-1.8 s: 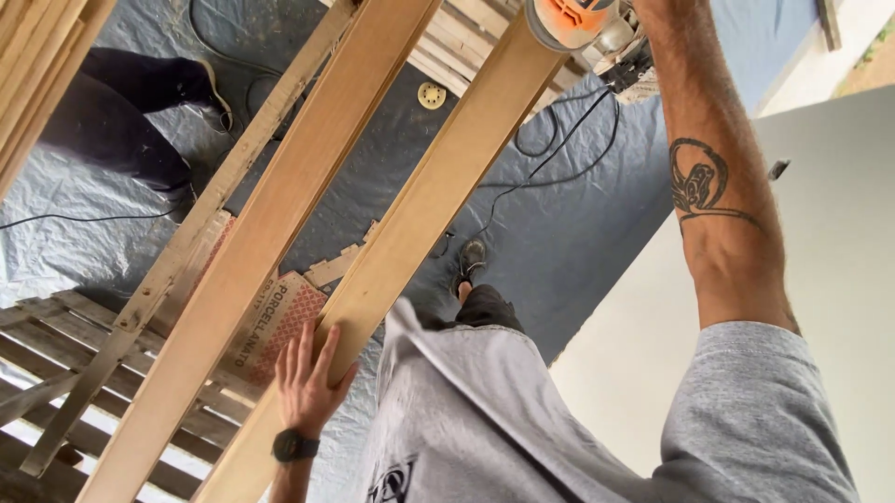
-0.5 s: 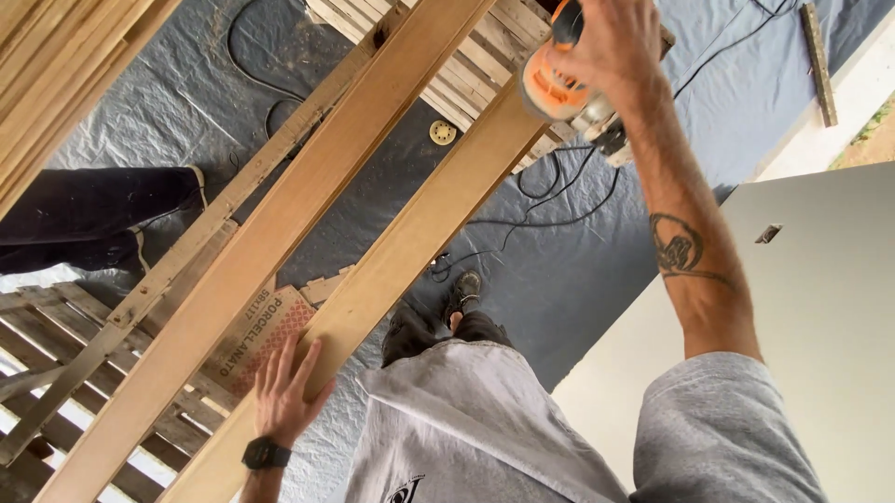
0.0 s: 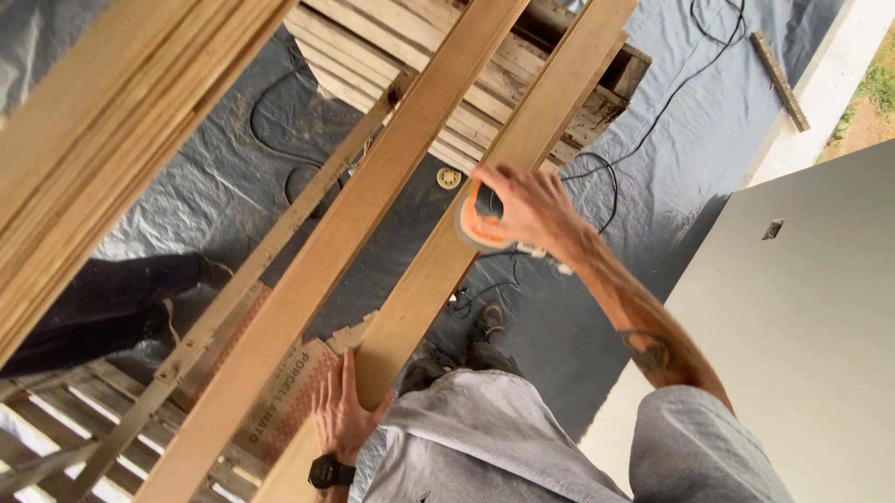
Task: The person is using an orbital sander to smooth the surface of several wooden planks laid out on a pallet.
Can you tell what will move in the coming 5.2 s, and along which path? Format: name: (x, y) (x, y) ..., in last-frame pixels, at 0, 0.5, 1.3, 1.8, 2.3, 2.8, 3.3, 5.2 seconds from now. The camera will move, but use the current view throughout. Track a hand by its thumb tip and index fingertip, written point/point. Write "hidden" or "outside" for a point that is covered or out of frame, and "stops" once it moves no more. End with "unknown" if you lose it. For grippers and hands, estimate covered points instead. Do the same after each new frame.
orange and black orbital sander: (496, 217) (566, 286) (648, 246) (642, 268) (664, 281) (737, 73) outside outside
pale smooth wooden plank: (417, 302) (416, 285) (396, 262) (331, 220) (346, 233) (350, 221) stops
left hand: (393, 392)/(345, 349) (378, 397)/(333, 351) (353, 387)/(310, 333) (298, 335)/(260, 286) (306, 330)/(266, 279) (505, 241)/(466, 182) (516, 230)/(475, 185) (519, 216)/(481, 175)
right hand: (479, 220)/(479, 173) (559, 288)/(586, 239) (642, 242)/(660, 204) (640, 266)/(663, 225) (665, 276)/(703, 231) (755, 48)/outside outside outside

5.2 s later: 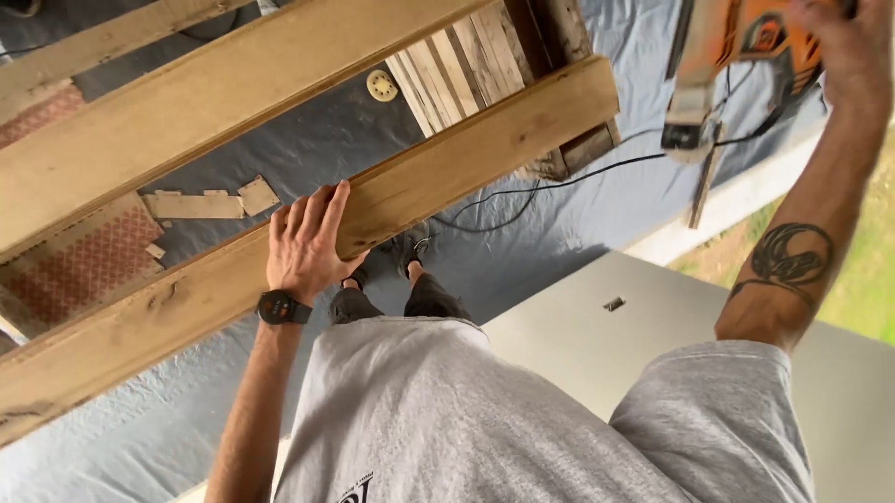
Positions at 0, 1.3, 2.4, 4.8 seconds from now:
orange and black orbital sander: (748, 42) (668, 96) (569, 142) (168, 342)
left hand: (369, 248)/(342, 182) (364, 254)/(342, 185) (365, 255)/(334, 186) (107, 401)/(31, 350)
right hand: (793, 9)/outside (679, 72)/outside (576, 126)/(590, 55) (130, 326)/(89, 284)

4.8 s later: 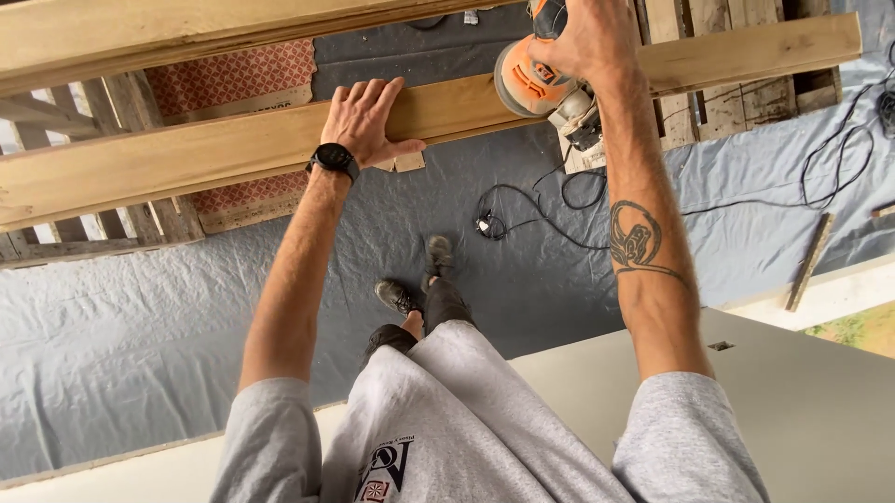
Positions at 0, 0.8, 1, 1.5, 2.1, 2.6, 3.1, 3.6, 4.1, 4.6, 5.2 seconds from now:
orange and black orbital sander: (543, 73) (384, 78) (336, 81) (251, 94) (88, 125) outside outside outside outside (44, 132) (268, 106)
left hand: (425, 146)/(400, 80) (227, 164)/(186, 99) (133, 208)/(84, 130) (43, 226)/outside (32, 236)/outside (6, 242)/outside (30, 242)/outside (27, 240)/outside (15, 237)/outside (10, 235)/outside (139, 202)/(98, 121)
right hand: (529, 46)/outside (367, 62)/(383, 28) (323, 85)/(336, 46) (239, 107)/(248, 62) (88, 144)/(76, 78) outside outside outside outside (46, 131)/(23, 69) (267, 89)/(271, 26)

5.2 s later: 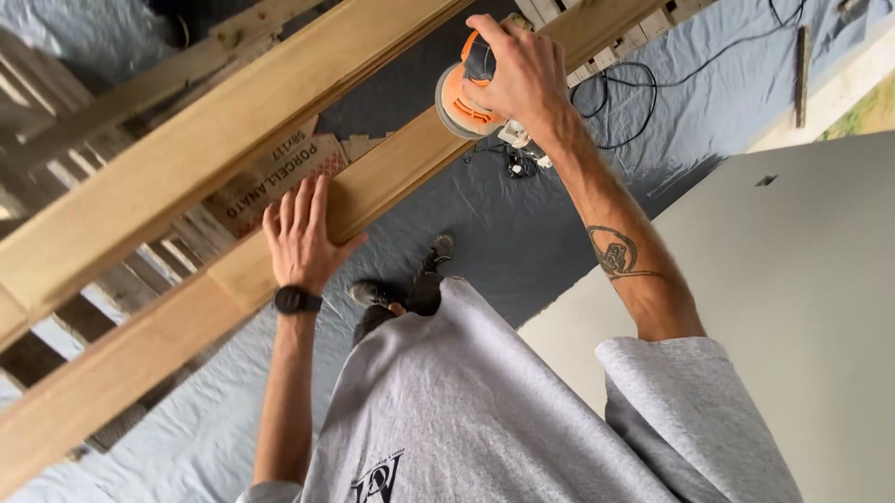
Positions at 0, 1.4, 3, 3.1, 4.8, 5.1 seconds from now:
orange and black orbital sander: (475, 95) outside hidden outside hidden hidden
wooden plank with dark knots: (427, 145) (427, 145) (427, 145) (427, 145) outside outside
left hand: (367, 234)/(320, 175) (570, 79)/(544, 16) (560, 87)/(531, 32) (562, 85)/(534, 30) (587, 29)/outside outside
right hand: (468, 81)/(473, 18) outside unknown

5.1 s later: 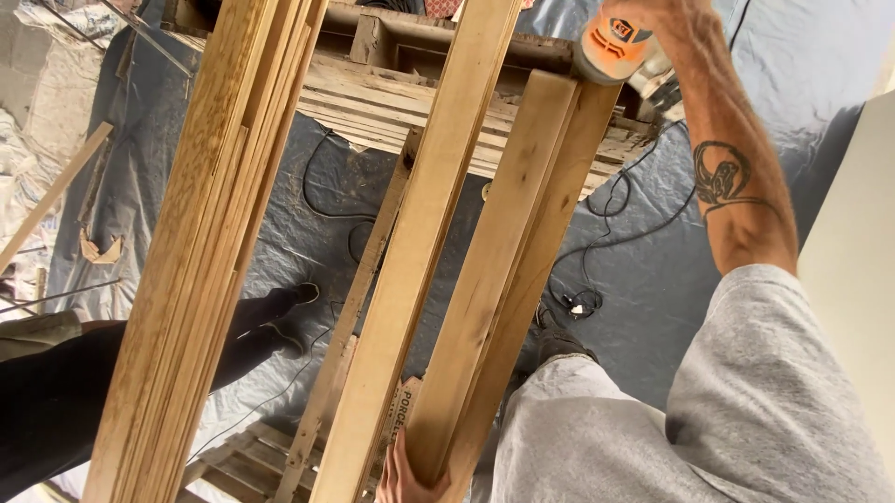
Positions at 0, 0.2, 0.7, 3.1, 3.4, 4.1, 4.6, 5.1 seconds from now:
orange and black orbital sander: hidden hidden (575, 144) hidden (573, 173) (491, 317) (477, 368) (475, 424)
wooden plank with dark knots: (454, 356) (435, 373) (370, 344) (344, 483) stops
left hand: (419, 450)/(378, 428) (300, 339)/(318, 302) (362, 469)/(306, 428) (509, 400)/(467, 361) (507, 399)/(464, 362) (504, 398)/(454, 362) outside outside

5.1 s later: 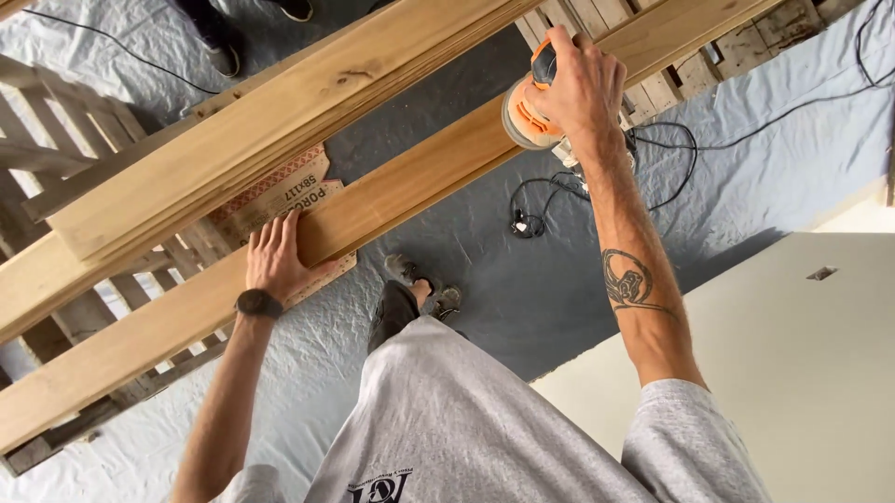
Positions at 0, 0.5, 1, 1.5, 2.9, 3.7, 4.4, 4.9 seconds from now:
orange and black orbital sander: (540, 106) (470, 154) (409, 185) (304, 227) (62, 382) outside outside outside
left hand: (340, 267)/(296, 210) (335, 275)/(295, 217) (274, 317)/(240, 268) (271, 319)/(230, 268) (35, 428)/outside outside outside outside
right hand: (533, 87)/(553, 47) (459, 133)/(470, 91) (404, 165)/(404, 135) (303, 216)/(287, 176) (65, 380)/(28, 346) outside outside outside

